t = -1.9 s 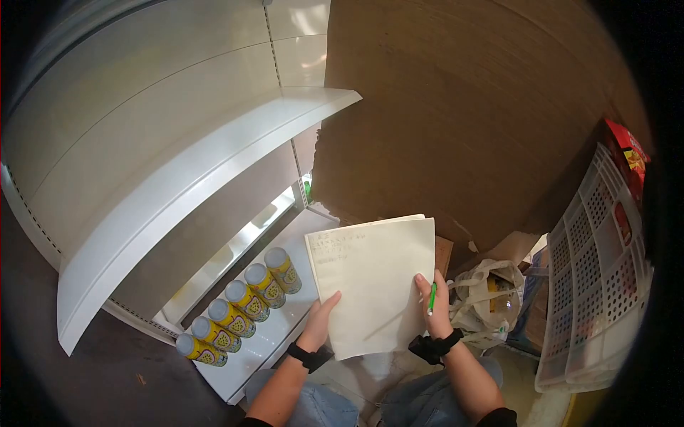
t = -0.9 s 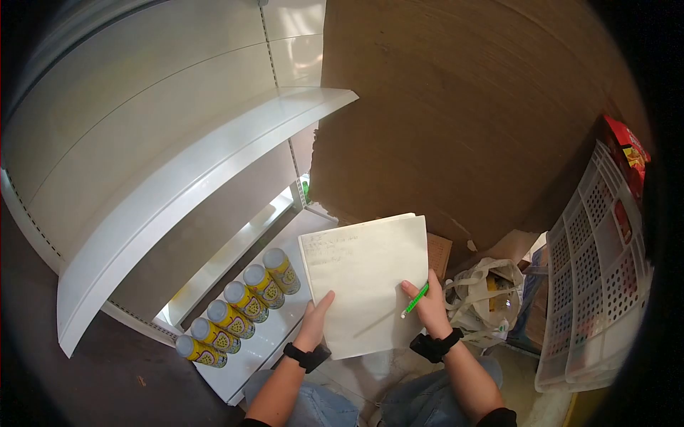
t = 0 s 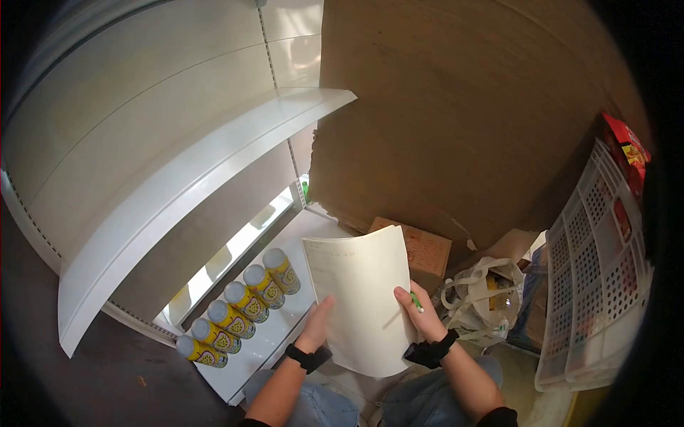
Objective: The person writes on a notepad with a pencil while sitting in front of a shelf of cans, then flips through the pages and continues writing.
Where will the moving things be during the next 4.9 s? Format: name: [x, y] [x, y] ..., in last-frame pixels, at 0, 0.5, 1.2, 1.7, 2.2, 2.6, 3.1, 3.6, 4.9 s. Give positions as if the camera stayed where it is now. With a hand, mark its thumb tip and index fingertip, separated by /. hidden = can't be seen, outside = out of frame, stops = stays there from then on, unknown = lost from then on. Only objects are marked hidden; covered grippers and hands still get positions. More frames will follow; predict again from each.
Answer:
cream paper notepad: [360, 302] [363, 289] [365, 282] [365, 281] [364, 283] [369, 287] [371, 290] [371, 290] [374, 298]
green pencil: [416, 301] [416, 300] [415, 304] [416, 302] [414, 302] [423, 303] [433, 294] [435, 294] [441, 290]
left hand: [328, 295]/[339, 289] [331, 296]/[338, 288] [335, 299]/[339, 288] [339, 296]/[341, 287] [339, 294]/[340, 289] [342, 296]/[343, 290] [341, 297]/[343, 291] [341, 297]/[343, 289] [335, 292]/[342, 290]
right hand: [396, 290]/[392, 284] [403, 284]/[407, 274] [408, 285]/[410, 266] [410, 284]/[413, 265] [409, 284]/[414, 271] [416, 278]/[415, 271] [419, 273]/[414, 275] stops

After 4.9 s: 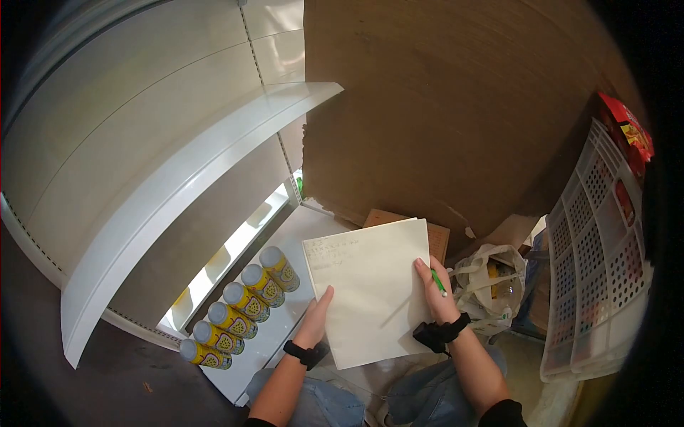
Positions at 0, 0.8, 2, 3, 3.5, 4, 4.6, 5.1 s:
green pencil: [438, 282] [434, 285] [421, 293] [424, 286] [414, 287] [416, 294] [416, 287] [416, 286]
right hand: [418, 261]/[412, 263] [408, 269]/[399, 273] [408, 272]/[411, 256] [402, 273]/[405, 263] [403, 276]/[410, 256] [407, 275]/[409, 259] [401, 274]/[408, 257] [401, 274]/[406, 258]

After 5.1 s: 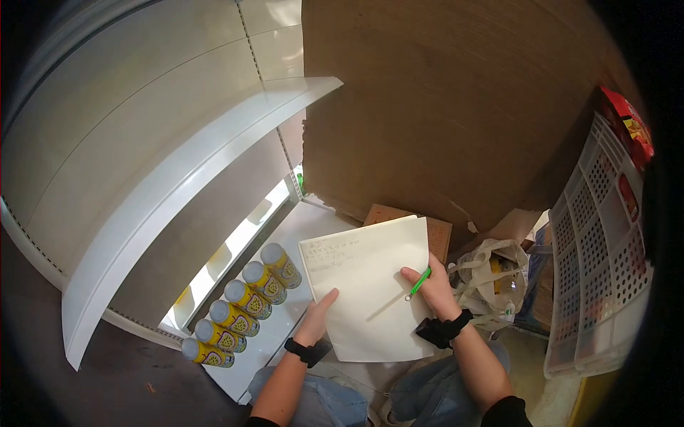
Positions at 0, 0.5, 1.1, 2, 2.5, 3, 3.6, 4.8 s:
left hand: [335, 291]/[339, 284] [330, 289]/[341, 284] [334, 290]/[344, 283] [353, 302]/[352, 289] [344, 298]/[343, 285] stops

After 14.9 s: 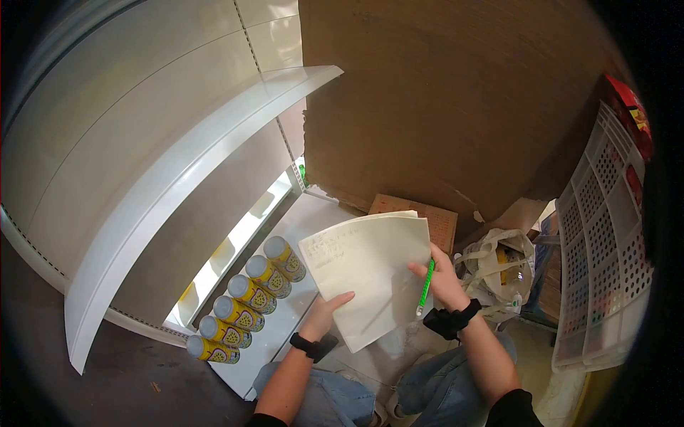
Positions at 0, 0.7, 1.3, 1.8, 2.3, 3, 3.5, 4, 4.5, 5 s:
green pencil: [426, 286] [435, 278] [430, 282] [437, 277] stops

